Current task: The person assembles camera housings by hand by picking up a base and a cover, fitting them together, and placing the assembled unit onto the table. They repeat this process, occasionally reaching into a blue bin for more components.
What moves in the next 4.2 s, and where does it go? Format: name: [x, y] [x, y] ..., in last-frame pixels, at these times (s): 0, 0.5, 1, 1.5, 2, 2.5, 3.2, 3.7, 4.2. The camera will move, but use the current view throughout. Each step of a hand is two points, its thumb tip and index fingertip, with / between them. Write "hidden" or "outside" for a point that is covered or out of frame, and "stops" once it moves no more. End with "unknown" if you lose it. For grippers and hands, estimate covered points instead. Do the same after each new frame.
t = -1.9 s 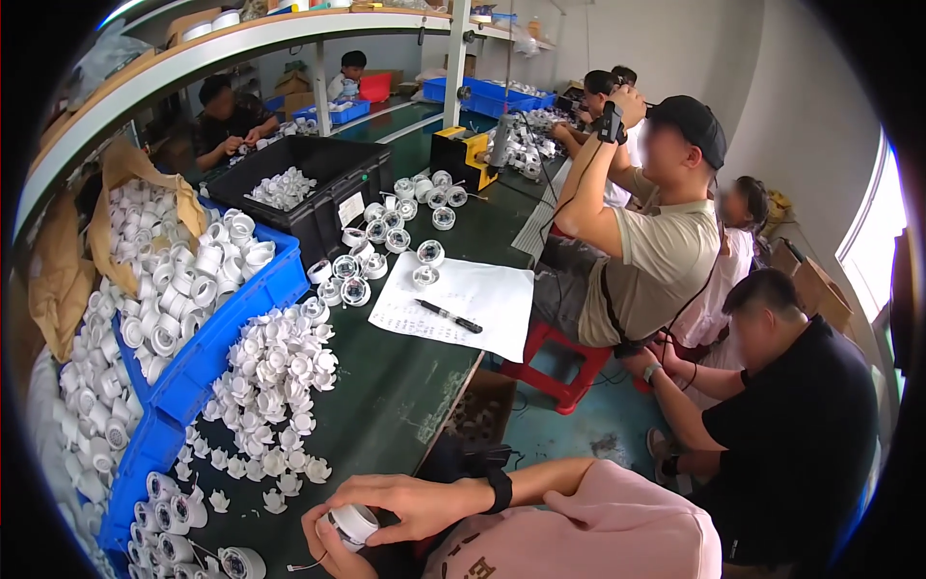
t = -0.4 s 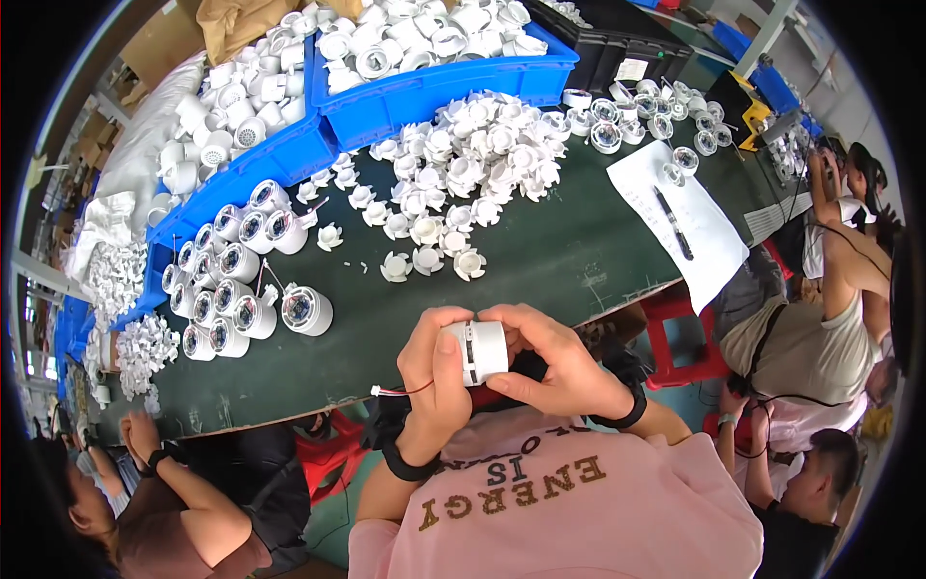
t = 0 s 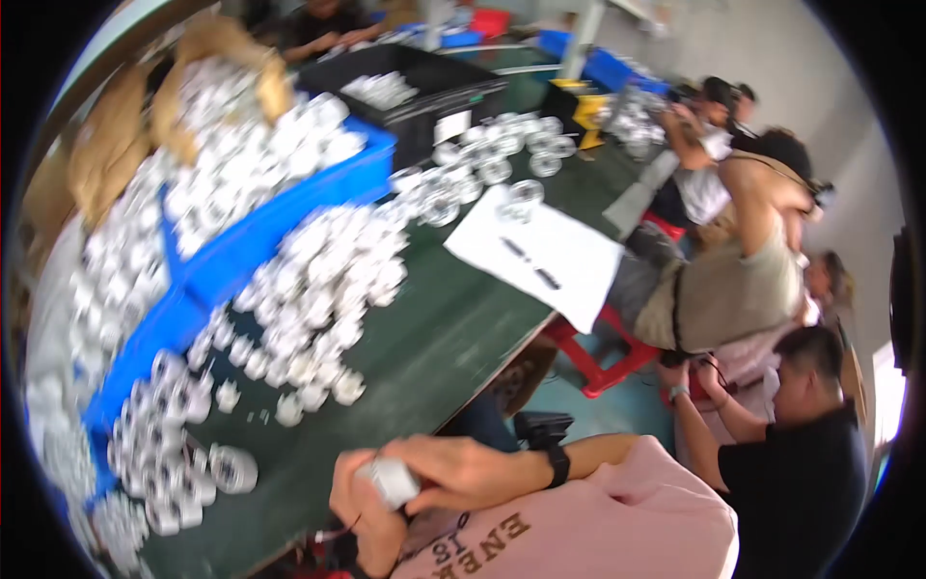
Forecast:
white camera body with wire: [391, 482] [346, 453] [442, 376] [401, 399] [399, 389] [367, 448] [370, 470] [400, 473] [395, 480]
left hand: [366, 476]/[377, 457] [322, 438]/[343, 426] [236, 353]/[213, 329] [151, 300]/[152, 298] [184, 468]/[177, 445] [349, 438]/[327, 413] [319, 458]/[330, 425] [343, 480]/[364, 444] [366, 504]/[365, 458]
right hand: [415, 508]/[388, 450] [375, 476]/[351, 415] [431, 402]/[440, 343] [400, 415]/[412, 361] [406, 414]/[409, 363] [419, 486]/[402, 437] [411, 508]/[397, 449] [424, 505]/[410, 437] [418, 512]/[390, 447]

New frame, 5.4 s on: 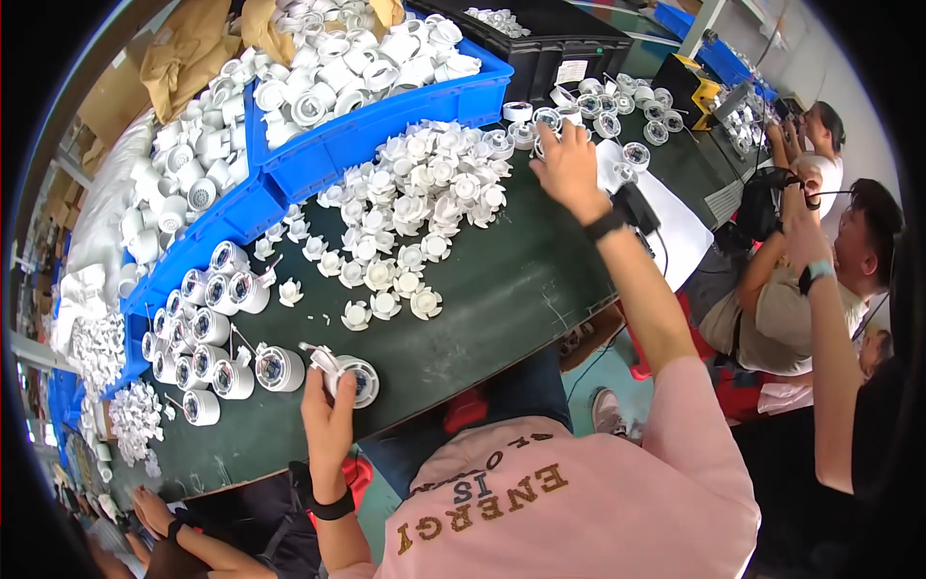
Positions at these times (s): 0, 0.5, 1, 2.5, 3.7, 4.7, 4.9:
white camera body with wire: [354, 382] [290, 373] stops
round camera base with wire: [547, 142] [495, 188] [548, 240] [532, 256] [537, 257] [511, 233] [513, 236]
left hand: [346, 375]/[343, 361] [296, 363]/[278, 357] [497, 274]/[490, 238] [476, 252]/[489, 229] [526, 313]/[524, 276] [407, 359]/[395, 343] [406, 361]/[397, 345]
right hand: [534, 160]/[540, 127] [494, 199]/[495, 166] [555, 240]/[547, 220] [531, 261]/[530, 236] [535, 259]/[534, 237] [519, 243]/[513, 214] [520, 243]/[514, 214]

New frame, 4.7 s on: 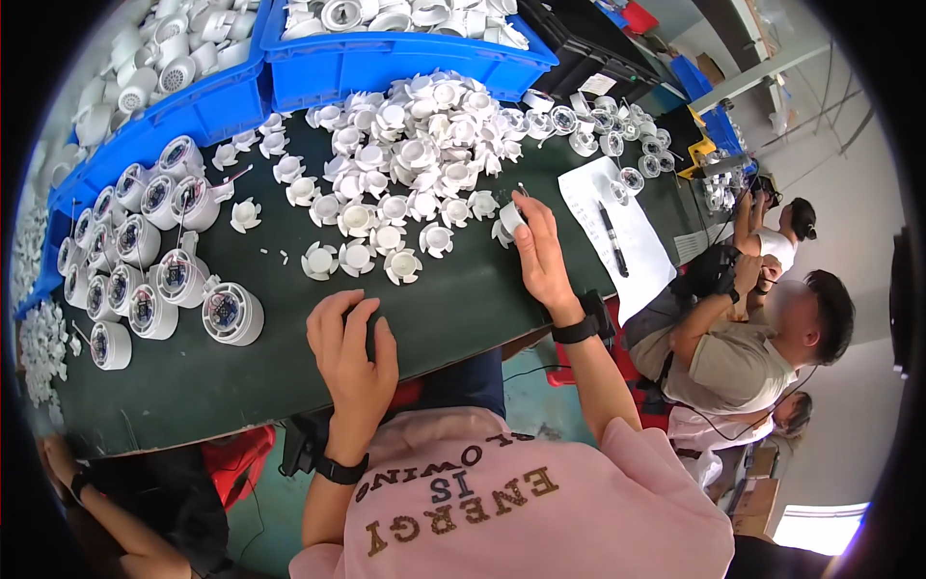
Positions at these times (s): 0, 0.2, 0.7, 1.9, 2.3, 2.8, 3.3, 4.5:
round camera base with wire: [514, 217] [514, 221] [508, 228] [368, 372] [401, 359] [409, 362] [424, 387] [490, 318]
white cylindrical cover: hidden hidden hidden [390, 153] [431, 316] [445, 355] [460, 385] [495, 300]
white petal-shaped insert: [502, 232] [502, 232] [498, 242] [396, 371] [422, 359] hidden hidden hidden
left hand: [377, 325]/[372, 303] [377, 327]/[374, 306] [402, 344]/[402, 326] [374, 351]/[385, 333] [371, 325]/[411, 321] [399, 341]/[412, 329] [432, 376]/[431, 346] [128, 84]/[114, 91]
right hand: [522, 229]/[519, 198] [522, 230]/[519, 199] [522, 239]/[516, 203] [414, 133]/[433, 127] [447, 338]/[457, 317] [439, 389]/[436, 320] [456, 421]/[436, 333] [467, 319]/[518, 274]

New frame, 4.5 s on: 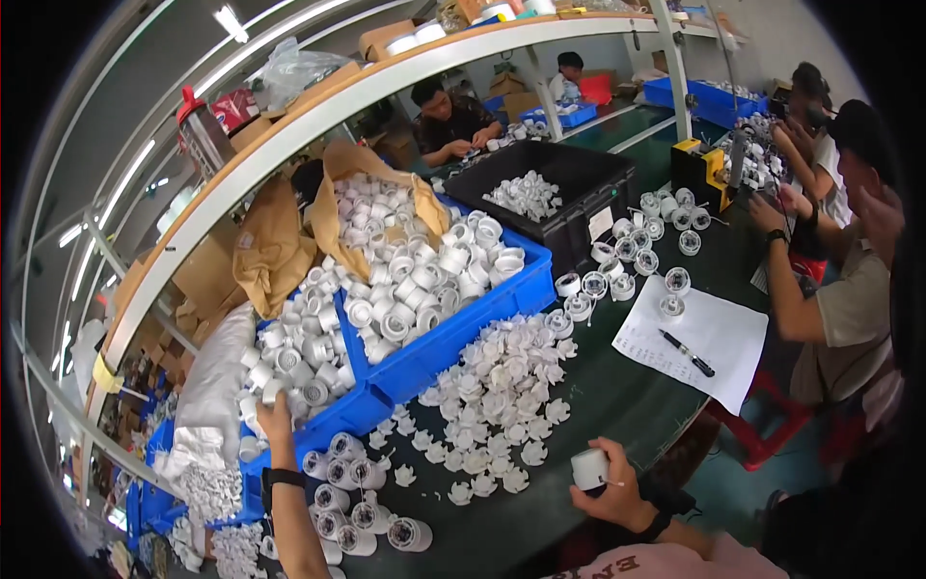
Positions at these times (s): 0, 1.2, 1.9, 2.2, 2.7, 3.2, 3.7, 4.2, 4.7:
round camera base with wire: [592, 479] [536, 533] [439, 553] [429, 545] [420, 534] stops
white outer housing with bracket: [273, 394] [520, 536] [439, 553] [429, 545] [420, 534] stops
round camera base with wire: hidden hidden hidden [595, 287] [589, 398] [586, 405] [583, 405] [481, 533] [468, 531]
white petal-shaped insert: hidden hidden hidden hidden [583, 414] [582, 418] [553, 454] [519, 490] [480, 526]
left hand: [280, 390]/[271, 393] [493, 518]/[524, 513] [436, 547]/[436, 543] [418, 537]/[422, 532] [458, 552]/[438, 542] [486, 535]/[464, 521] [511, 520]/[490, 500] [499, 532]/[483, 508] [442, 524]/[454, 499]
right hand: [573, 487]/[596, 440] [549, 559]/[531, 505] [600, 286]/[585, 263] [593, 302]/[588, 274] [595, 403]/[583, 381] [593, 408]/[580, 386] [589, 414]/[571, 391] [483, 320]/[484, 295] [495, 357]/[504, 385]

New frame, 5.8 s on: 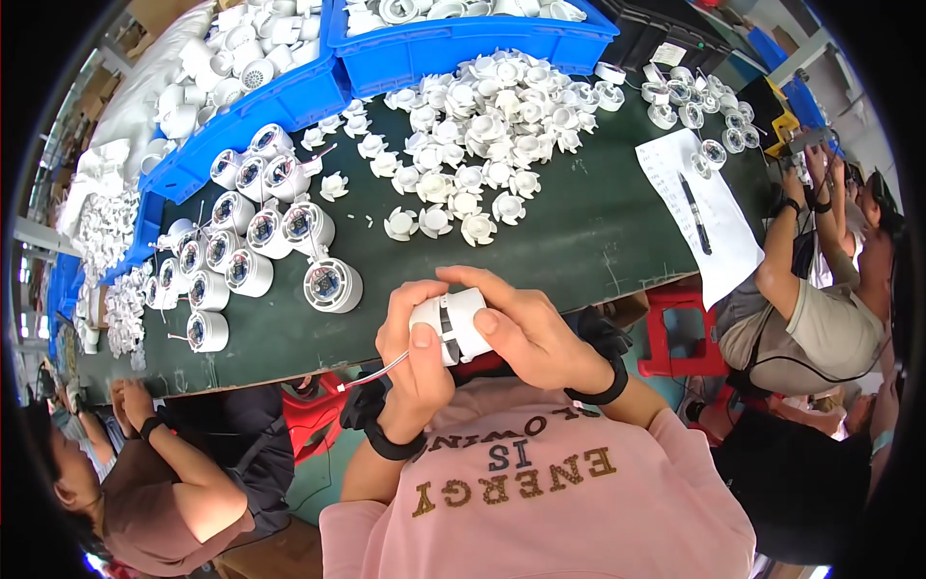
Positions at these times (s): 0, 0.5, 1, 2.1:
round camera base with wire: [433, 331] [434, 346] [423, 315] [543, 275]
white cylindrical cover: [466, 323] [463, 336] [444, 309] [541, 250]
left hand: [424, 321]/[437, 289] [428, 340]/[434, 300] [414, 301]/[428, 275] [280, 43]/[275, 48]
right hand: [479, 313]/[450, 270] [470, 336]/[446, 284] [455, 308]/[440, 258] [524, 281]/[557, 235]

